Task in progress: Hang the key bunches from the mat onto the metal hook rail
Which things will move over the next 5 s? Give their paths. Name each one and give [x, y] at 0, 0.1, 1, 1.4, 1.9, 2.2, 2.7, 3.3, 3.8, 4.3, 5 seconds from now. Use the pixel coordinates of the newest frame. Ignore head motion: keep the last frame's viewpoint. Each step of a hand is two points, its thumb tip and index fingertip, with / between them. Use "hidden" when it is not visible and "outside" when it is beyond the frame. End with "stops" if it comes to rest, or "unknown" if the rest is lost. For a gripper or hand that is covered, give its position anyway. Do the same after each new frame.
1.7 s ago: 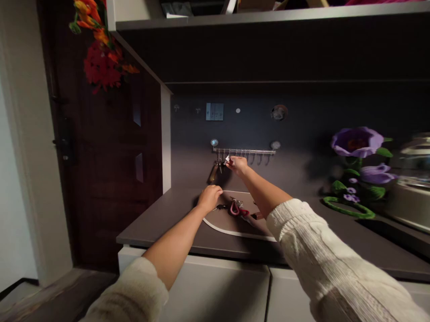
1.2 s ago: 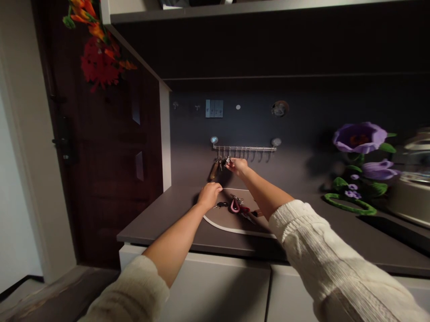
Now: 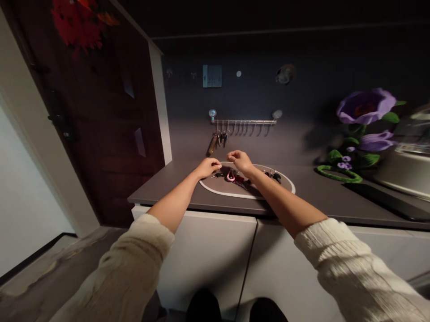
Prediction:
black-headed key bunch: [219, 175] [219, 175] [219, 175] [219, 169] [220, 167] [220, 168] [222, 168] [232, 156] [238, 141] [236, 135] [235, 137]
left hand: [222, 166]/[222, 167] [221, 168]/[222, 168] [220, 170]/[221, 172] [221, 164]/[219, 166] [220, 161]/[219, 163] [222, 160]/[219, 162] [223, 161]/[221, 163] [228, 147]/[229, 151] [228, 158]/[228, 162] stops
right hand: [228, 157]/[228, 156] [228, 161]/[227, 161] [227, 168]/[224, 168] [227, 170]/[224, 169] [225, 165]/[223, 165] [223, 166]/[223, 166] [224, 163]/[224, 165] [233, 151]/[235, 153] [238, 138]/[240, 139] [239, 129]/[238, 129] [237, 133]/[237, 133]

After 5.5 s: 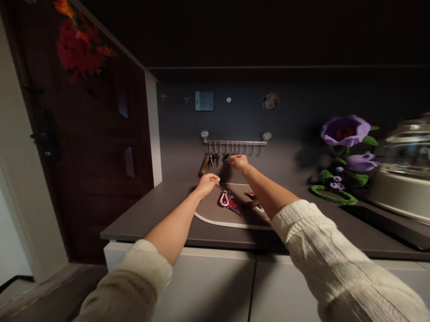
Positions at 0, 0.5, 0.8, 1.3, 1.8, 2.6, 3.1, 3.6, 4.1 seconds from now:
key bunch with pink loop: [224, 199] [224, 199] [224, 199] [218, 199] [217, 193] [218, 187] [220, 188] [228, 187] [232, 168]
left hand: [220, 179]/[220, 180] [224, 188]/[223, 187] [227, 191]/[225, 190] [224, 194]/[224, 192] [221, 188]/[224, 187] [220, 180]/[222, 179] [222, 182]/[225, 178] [223, 178]/[223, 179] [222, 179]/[223, 183]
right hand: [230, 159]/[230, 158] [231, 175]/[230, 176] [232, 186]/[230, 187] [231, 189]/[228, 189] [230, 189]/[227, 189] [229, 181]/[228, 181] [231, 176]/[230, 178] [233, 173]/[232, 175] [236, 154]/[237, 157]

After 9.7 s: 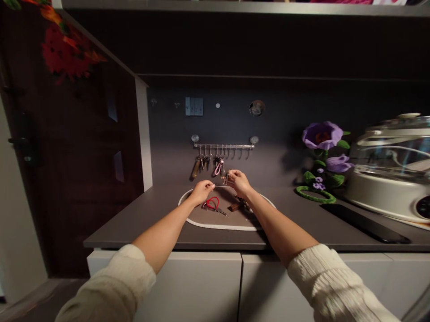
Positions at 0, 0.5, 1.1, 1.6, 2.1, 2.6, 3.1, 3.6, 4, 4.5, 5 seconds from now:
silver key bunch on ring: [225, 178] [227, 160] [226, 162] stops
key bunch with red cord: [212, 205] [212, 205] [212, 205] [212, 205] [212, 205] [212, 205] [212, 205] [212, 205] [212, 198] [212, 192] [213, 192]
left hand: [215, 186]/[215, 189] [215, 187]/[215, 192] [215, 187]/[215, 192] [214, 186]/[214, 190] [216, 187]/[214, 189] [216, 192]/[214, 194] [209, 204]/[204, 203] [210, 201]/[206, 201] [212, 192]/[208, 193] [211, 183]/[209, 183] [213, 183]/[211, 182]
right hand: [227, 172]/[230, 173] [229, 154]/[229, 154] [228, 155]/[229, 154] [227, 160]/[226, 158] unknown

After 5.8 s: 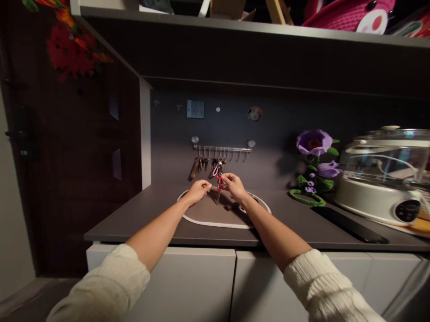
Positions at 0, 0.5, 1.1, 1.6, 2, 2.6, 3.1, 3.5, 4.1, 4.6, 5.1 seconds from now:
key bunch with red cord: [219, 186] [228, 171] [229, 163] [229, 166] stops
left hand: [213, 185]/[211, 188] [213, 187]/[213, 192] [215, 189]/[215, 193] [215, 189]/[214, 193] [215, 189]/[214, 193] [216, 189]/[217, 191] [224, 189]/[226, 190] [228, 192]/[234, 189] [228, 196]/[230, 196] [226, 192]/[228, 193] [227, 190]/[228, 191]
right hand: [221, 175]/[222, 178] [228, 161]/[228, 164] [231, 155]/[229, 156] [230, 160]/[228, 160] [229, 163]/[228, 162] [232, 171]/[232, 170] [239, 179]/[238, 180] [242, 183]/[239, 184] [239, 184]/[237, 184] stops

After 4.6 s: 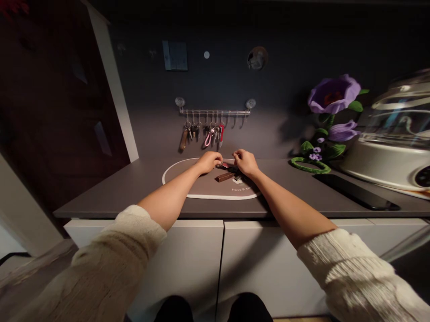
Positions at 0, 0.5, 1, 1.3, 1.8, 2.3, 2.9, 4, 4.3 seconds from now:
key bunch with red tag: [224, 165] [224, 164] [223, 162] [222, 158] [219, 155] [220, 156] [223, 158] [219, 154] [218, 153]
black keys with brown leather strap: [228, 176] [228, 176] [228, 176] [228, 176] [229, 176] [233, 173] [230, 166] [232, 140] [231, 138]
left hand: [221, 163]/[223, 164] [221, 160]/[223, 161] [220, 155]/[223, 155] [220, 150]/[221, 149] [219, 146]/[219, 145] [222, 147]/[222, 146] [228, 149]/[228, 149] [224, 146]/[223, 146] [221, 145]/[221, 145]
right hand: [234, 154]/[232, 156] [234, 154]/[231, 156] [234, 156]/[232, 158] [236, 161]/[235, 163] [238, 167]/[237, 167] [235, 158]/[236, 157] [237, 150]/[236, 150] [235, 119]/[236, 120] [233, 120]/[232, 120]

